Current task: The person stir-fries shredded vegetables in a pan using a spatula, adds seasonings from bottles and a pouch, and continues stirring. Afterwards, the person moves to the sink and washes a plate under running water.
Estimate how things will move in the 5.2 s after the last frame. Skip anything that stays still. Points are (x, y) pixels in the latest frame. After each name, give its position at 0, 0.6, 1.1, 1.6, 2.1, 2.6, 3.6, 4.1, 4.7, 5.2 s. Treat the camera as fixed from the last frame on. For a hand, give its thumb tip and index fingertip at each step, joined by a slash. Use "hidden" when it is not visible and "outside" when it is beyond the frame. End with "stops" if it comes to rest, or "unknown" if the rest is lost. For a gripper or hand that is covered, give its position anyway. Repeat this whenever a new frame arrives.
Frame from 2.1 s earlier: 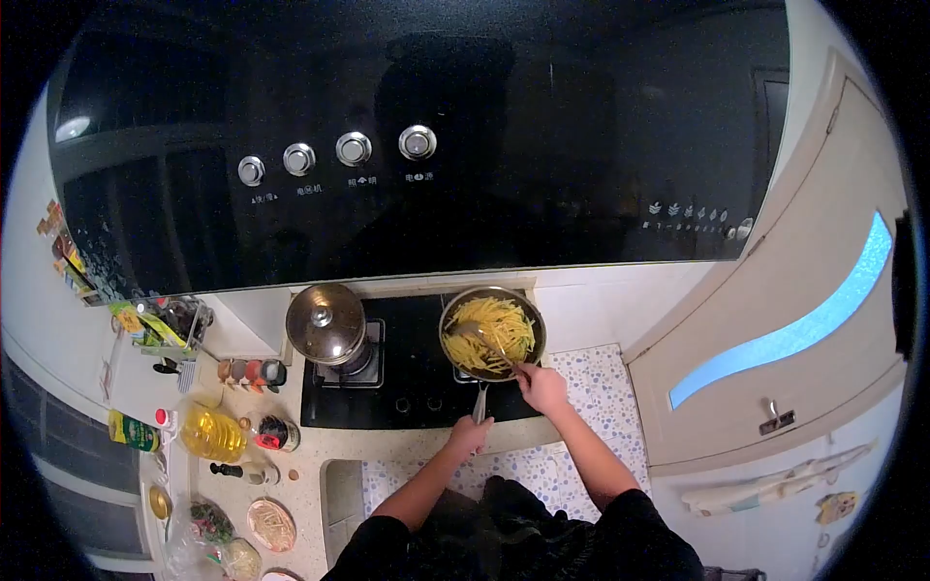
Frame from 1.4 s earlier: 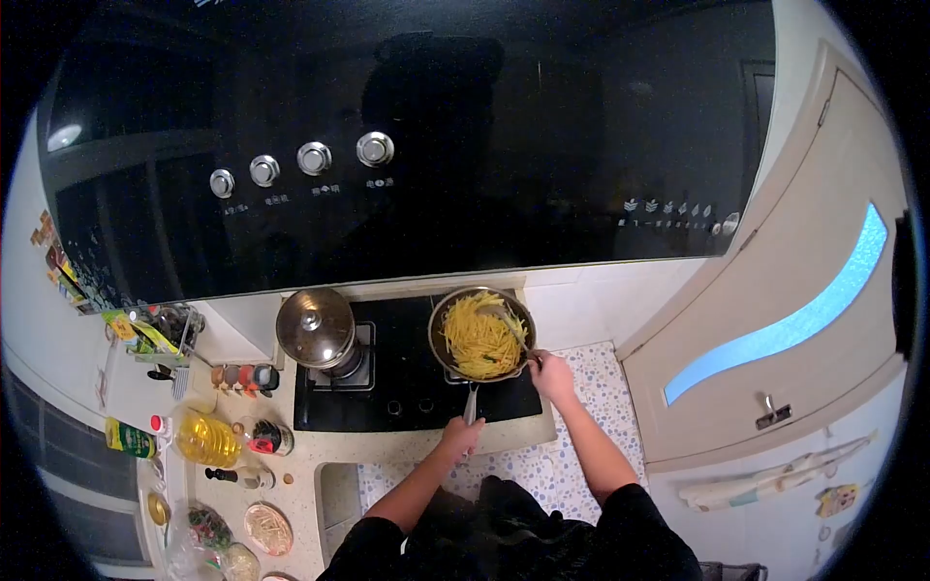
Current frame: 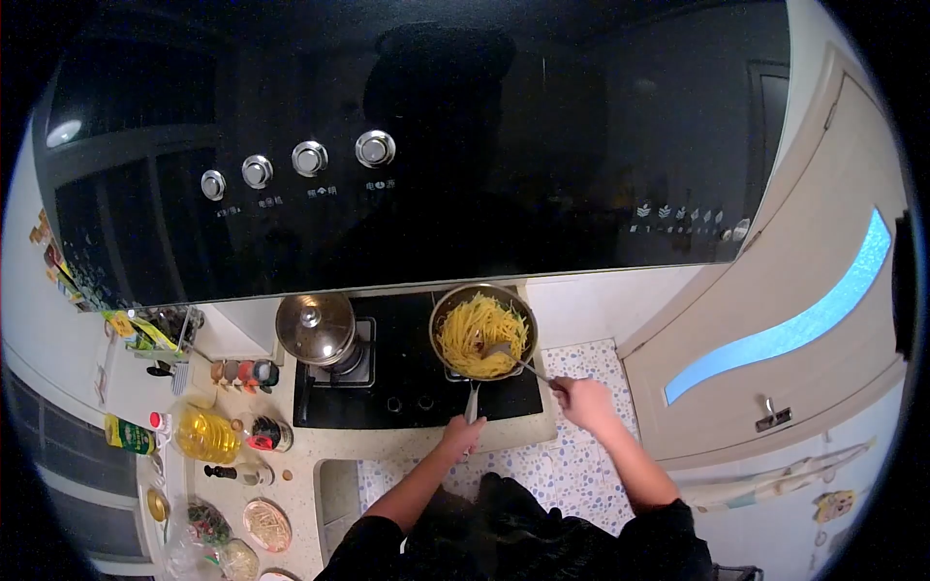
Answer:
long-handled metal ladle: (523, 366) (514, 341) (544, 367) (534, 328) (538, 338) (502, 354) (500, 355) (527, 360) (538, 367) (540, 379)
left hand: (484, 418)/(476, 429) (486, 418)/(477, 429) (488, 419)/(479, 431) (488, 417)/(481, 429) (486, 415)/(481, 427) (486, 416)/(479, 427) (486, 419)/(477, 430) (488, 417)/(486, 423) (458, 436)/(450, 443) (473, 436)/(464, 443)
right hand: (559, 394)/(556, 386) (524, 355)/(527, 346) (578, 389)/(574, 380) (548, 359)/(551, 357) (559, 368)/(562, 365) (530, 383)/(530, 374) (527, 384)/(528, 374) (554, 383)/(551, 374) (574, 406)/(573, 396) (580, 417)/(579, 403)

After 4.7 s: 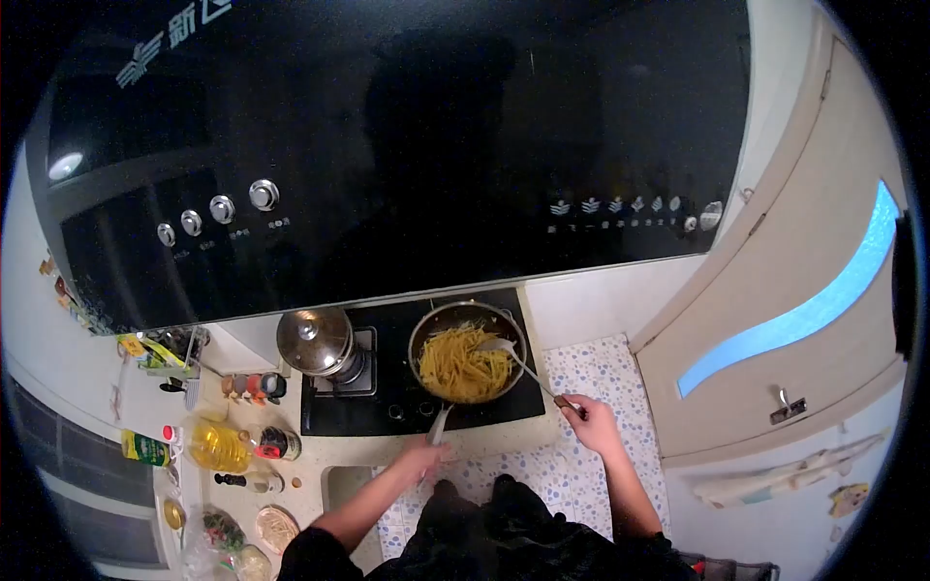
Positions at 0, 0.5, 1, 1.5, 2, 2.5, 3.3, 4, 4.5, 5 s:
frying pan of shredded vegetables: (466, 353) (473, 344) (470, 373) (470, 356) (476, 343) stops
long-handled metal ladle: (527, 370) (527, 383) (532, 394) (535, 392) (540, 376) (499, 339) (504, 358) (517, 361) (511, 370) (488, 368)
left hand: (451, 441)/(445, 449) (466, 442)/(458, 448) (460, 466)/(451, 472) (465, 455)/(459, 459) (476, 429)/(469, 434) stops
right hand: (565, 410)/(566, 399) (569, 422)/(568, 406) (576, 433)/(575, 420) (573, 428)/(573, 417) (571, 415)/(575, 406) (513, 358)/(516, 350) (533, 384)/(531, 376) (544, 385)/(541, 377) (543, 395)/(541, 386) (521, 397)/(519, 387)

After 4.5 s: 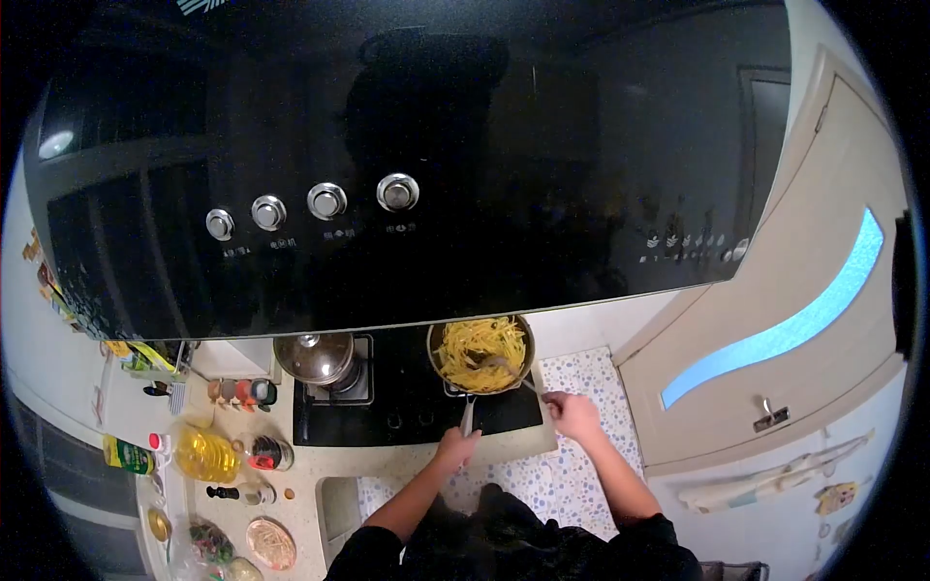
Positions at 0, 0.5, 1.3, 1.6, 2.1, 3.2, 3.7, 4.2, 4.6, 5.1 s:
long-handled metal ladle: (520, 381) (498, 379) (531, 367) (508, 365) (518, 374) (521, 350) (509, 365) (548, 358) (550, 339) (532, 336)
right hand: (552, 405)/(549, 396) (531, 407)/(528, 397) (558, 391)/(553, 384) (534, 391)/(531, 383) (545, 392)/(543, 384) (545, 376)/(545, 368) (534, 393)/(534, 385) (585, 376)/(580, 371) (578, 360)/(574, 353) (569, 360)/(560, 350)

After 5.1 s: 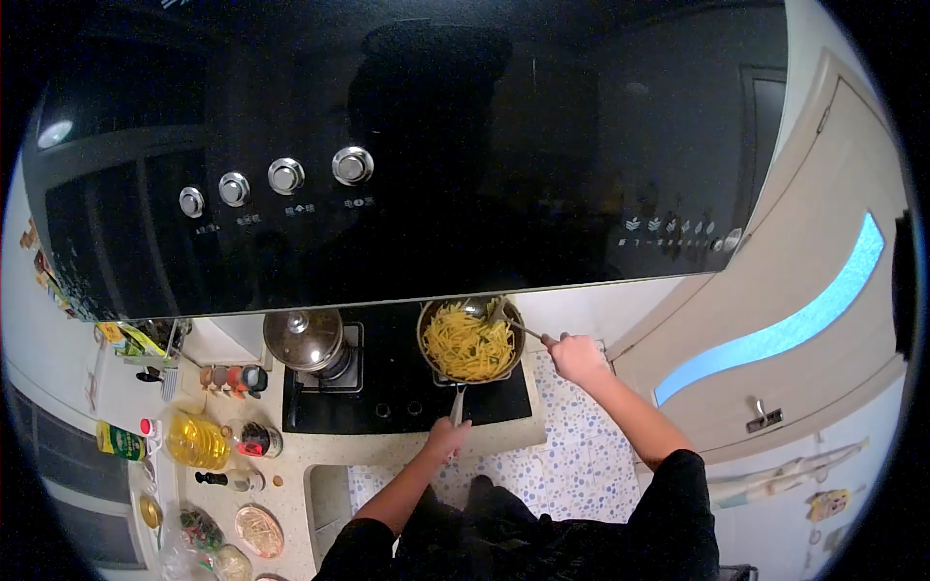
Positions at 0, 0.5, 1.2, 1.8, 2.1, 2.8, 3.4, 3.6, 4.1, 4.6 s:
long-handled metal ladle: (520, 327) (524, 323) (518, 339) (502, 337) (501, 361) (484, 356) (490, 359) (524, 356) (500, 350) (514, 367)
right hand: (558, 352)/(549, 342) (545, 345)/(545, 338) (528, 370)/(530, 362) (513, 363)/(516, 357) (528, 391)/(524, 382) (510, 387)/(509, 378) (521, 386)/(519, 377) (554, 384)/(552, 376) (526, 375)/(523, 367) (541, 391)/(537, 381)

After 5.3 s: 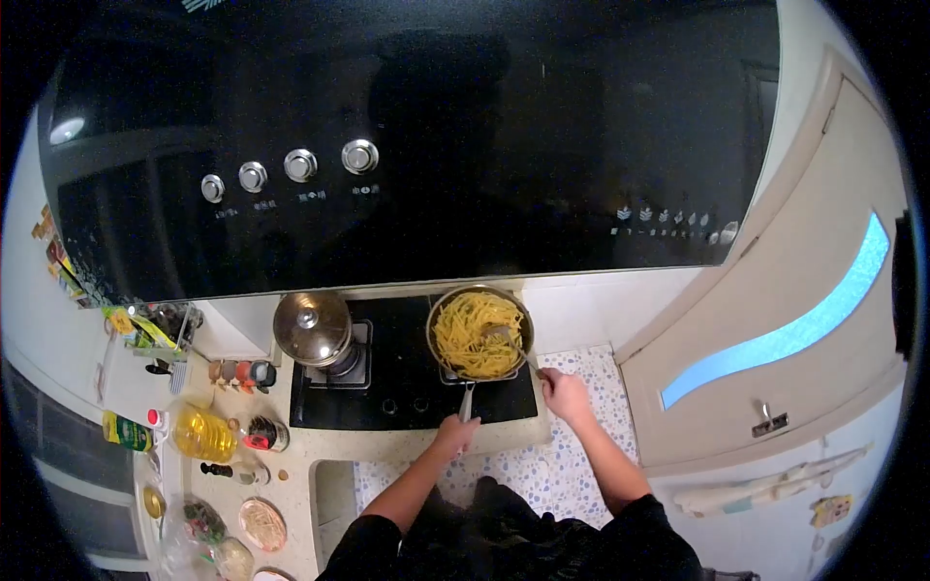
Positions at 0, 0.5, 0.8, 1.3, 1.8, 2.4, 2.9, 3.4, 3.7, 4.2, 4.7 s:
long-handled metal ladle: (522, 354) (515, 367) (510, 356) (504, 360) (506, 363) (506, 363) (506, 363) (504, 360) (513, 362) (516, 380) (517, 379)
dark sauce bottle with red handle: (266, 434) (266, 434) (266, 434) (266, 434) (266, 434) (272, 441) (334, 451) (437, 422) (436, 404) (412, 383) (406, 373)
left hand: (481, 419)/(471, 427) (465, 426)/(468, 431) (439, 446)/(452, 445) (384, 492)/(389, 487) (276, 485)/(271, 476) (250, 444)/(261, 442) (307, 450)/(320, 460) (438, 405)/(439, 419) (458, 373)/(446, 394) (462, 346)/(441, 364) (464, 341)/(441, 357)
right hand: (547, 381)/(544, 373) (545, 395)/(542, 385) (533, 387)/(536, 374) (526, 400)/(531, 387) (346, 461)/(351, 456) (269, 454)/(263, 426) (458, 430)/(465, 424) (521, 404)/(535, 393) (534, 392)/(527, 403) (548, 400)/(532, 411) (549, 401)/(533, 412)

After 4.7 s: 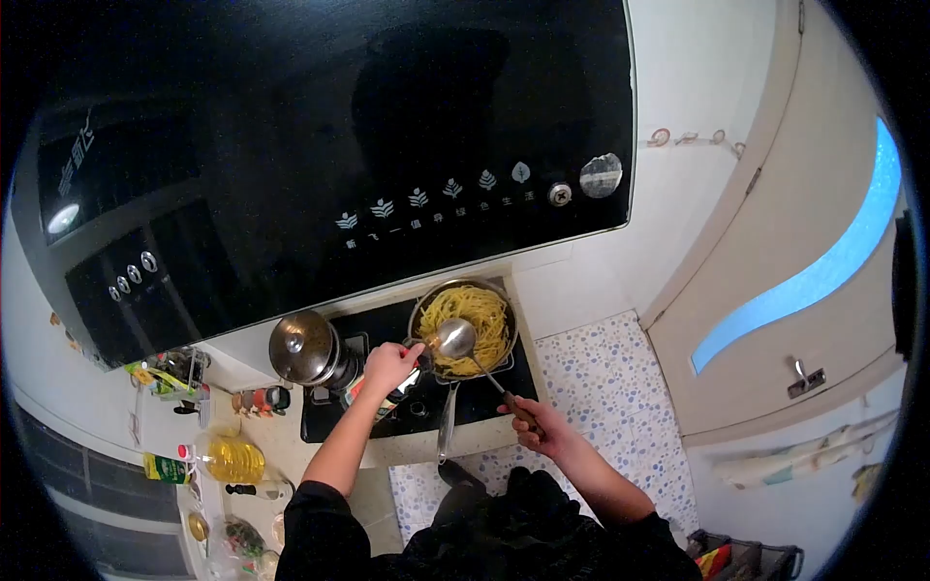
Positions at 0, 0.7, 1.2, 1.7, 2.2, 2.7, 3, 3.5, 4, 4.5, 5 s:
long-handled metal ladle: (490, 376) (486, 381) (487, 381) (491, 380) (474, 366) (492, 327) (514, 342) (476, 356) (481, 322) (490, 323) (488, 348)
dark sauce bottle with red handle: (385, 382) (380, 382) (379, 380) (390, 381) (369, 411) (364, 438) (368, 438) (364, 442) (361, 446) stops
left hand: (423, 346)/(406, 363) (421, 348)/(404, 364) (422, 347)/(404, 363) (402, 337)/(395, 361) (352, 380)/(355, 407) (341, 413)/(348, 438) (346, 413)/(352, 438) (341, 419)/(349, 444) (337, 424)/(345, 448) stops
right hand: (519, 398)/(503, 411) (516, 402)/(498, 415) (516, 401)/(500, 414) (518, 401)/(501, 413) (497, 381)/(485, 395) (504, 341)/(500, 353) (535, 364)/(530, 377) (503, 373)/(497, 387) (501, 347)/(495, 359) (509, 366)/(510, 369) (508, 391)/(517, 381)

